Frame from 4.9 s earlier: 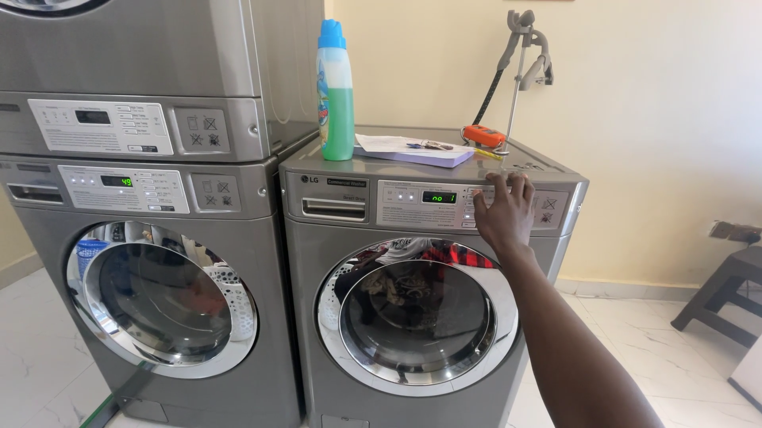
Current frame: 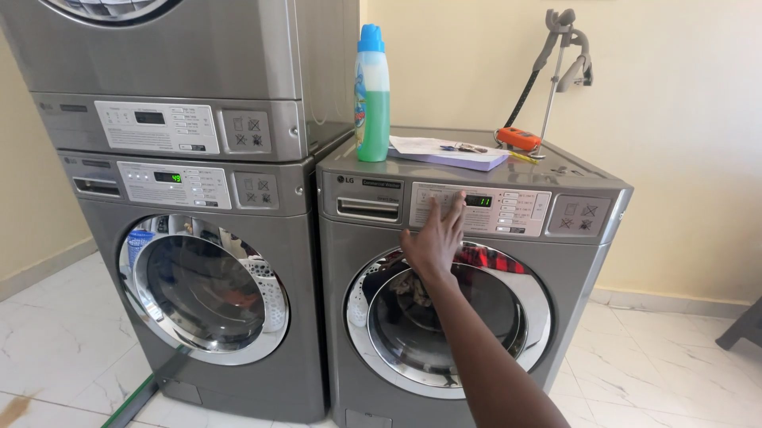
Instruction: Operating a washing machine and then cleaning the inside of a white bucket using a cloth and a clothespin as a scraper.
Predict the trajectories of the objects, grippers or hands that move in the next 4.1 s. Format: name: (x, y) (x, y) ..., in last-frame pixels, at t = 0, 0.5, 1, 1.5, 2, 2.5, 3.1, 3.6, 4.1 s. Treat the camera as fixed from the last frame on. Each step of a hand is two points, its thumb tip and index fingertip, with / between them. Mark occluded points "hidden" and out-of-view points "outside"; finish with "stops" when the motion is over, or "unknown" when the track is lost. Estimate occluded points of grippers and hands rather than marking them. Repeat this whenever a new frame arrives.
right hand: (407, 235)/(433, 200) (309, 220)/(306, 227) (184, 290)/(186, 291) (32, 382)/(26, 380) outside outside outside outside outside

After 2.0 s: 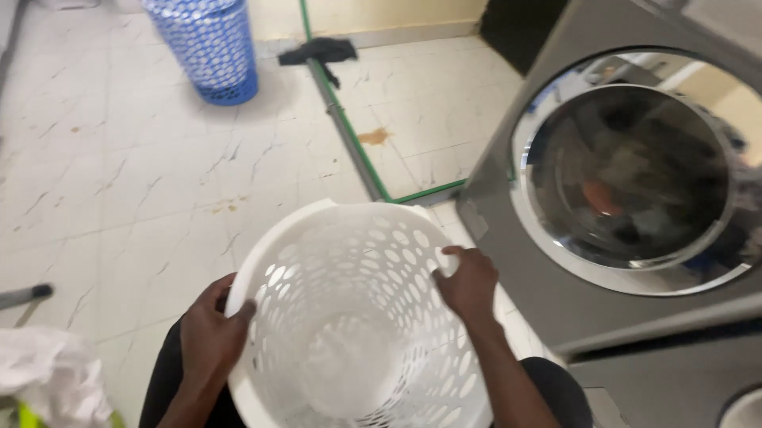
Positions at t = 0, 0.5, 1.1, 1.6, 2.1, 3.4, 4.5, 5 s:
white perforated laundry basket: (357, 321) (278, 308) (226, 304) (240, 292) (245, 293) (245, 293) hidden hidden
white cloth: (30, 363) (30, 363) (30, 363) outside outside outside outside outside
left hand: (247, 304)/(239, 276) (154, 328)/(131, 327) outside outside outside outside outside outside
right hand: (437, 272)/(446, 250) (373, 227)/(370, 209) (309, 235)/(313, 234) (315, 238)/(331, 238) (217, 237)/(229, 213) outside outside outside

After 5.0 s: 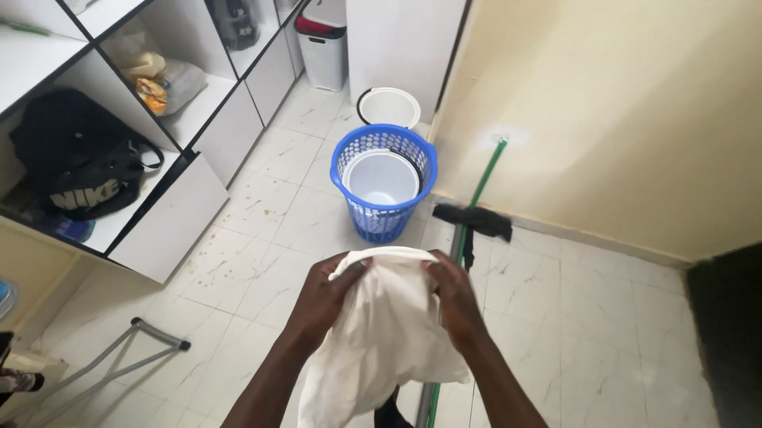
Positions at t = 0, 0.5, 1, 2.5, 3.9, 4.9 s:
white cloth: (381, 333) (325, 125) (241, 26) outside outside (346, 27)
left hand: (373, 269)/(380, 277) (318, 85)/(322, 98) outside/(263, 20) outside outside (357, 33)/(354, 36)
right hand: (429, 263)/(415, 269) (331, 109)/(326, 128) (270, 15)/(270, 25) outside outside (375, 105)/(378, 122)

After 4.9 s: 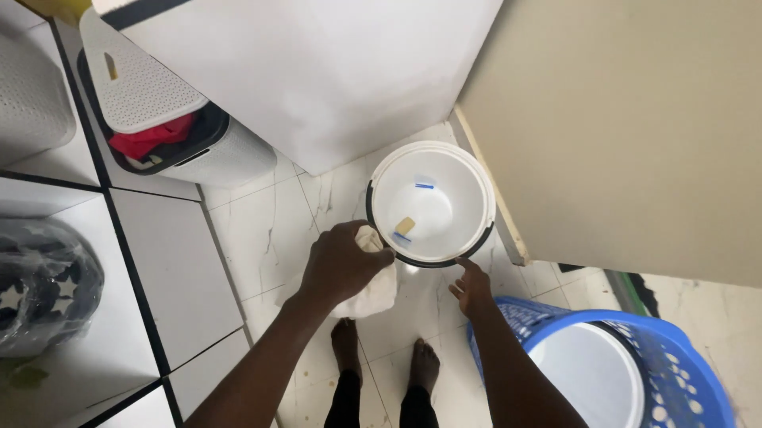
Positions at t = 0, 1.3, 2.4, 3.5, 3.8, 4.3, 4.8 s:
white cloth: (371, 283) outside hidden hidden hidden outside outside
white bucket with black handle: (430, 203) (500, 165) (687, 176) (444, 127) (391, 104) (330, 108) (332, 105)
blue clothespins: (402, 238) (425, 210) (462, 155) (731, 151) (539, 78) outside outside
left hand: (398, 250)/(382, 250) (416, 340)/(390, 289) unknown
right hand: (454, 256)/(467, 265) outside (515, 238)/(521, 192) unknown

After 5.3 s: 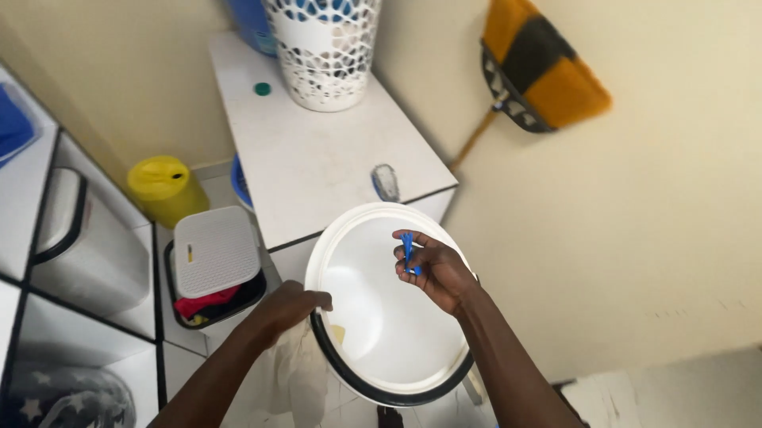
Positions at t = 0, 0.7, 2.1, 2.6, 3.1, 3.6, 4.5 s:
white cloth: (298, 371) outside hidden hidden hidden hidden hidden
white bucket with black handle: (391, 304) outside hidden hidden hidden hidden hidden
left hand: (335, 306)/(316, 297) outside unknown
right hand: (408, 262)/(400, 239) outside unknown

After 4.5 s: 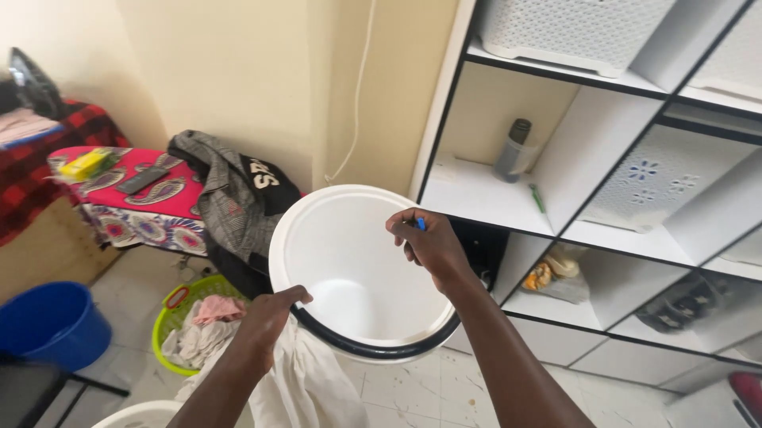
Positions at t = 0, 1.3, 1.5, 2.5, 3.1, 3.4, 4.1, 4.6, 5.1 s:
white cloth: (304, 380) outside outside (293, 413) (544, 359) (602, 349) (697, 333) (755, 323) outside
white bucket with black handle: (363, 272) outside outside (360, 325) (629, 313) (659, 323) outside outside outside
blue clothespins: (420, 224) hidden hidden hidden (758, 324) outside outside outside outside

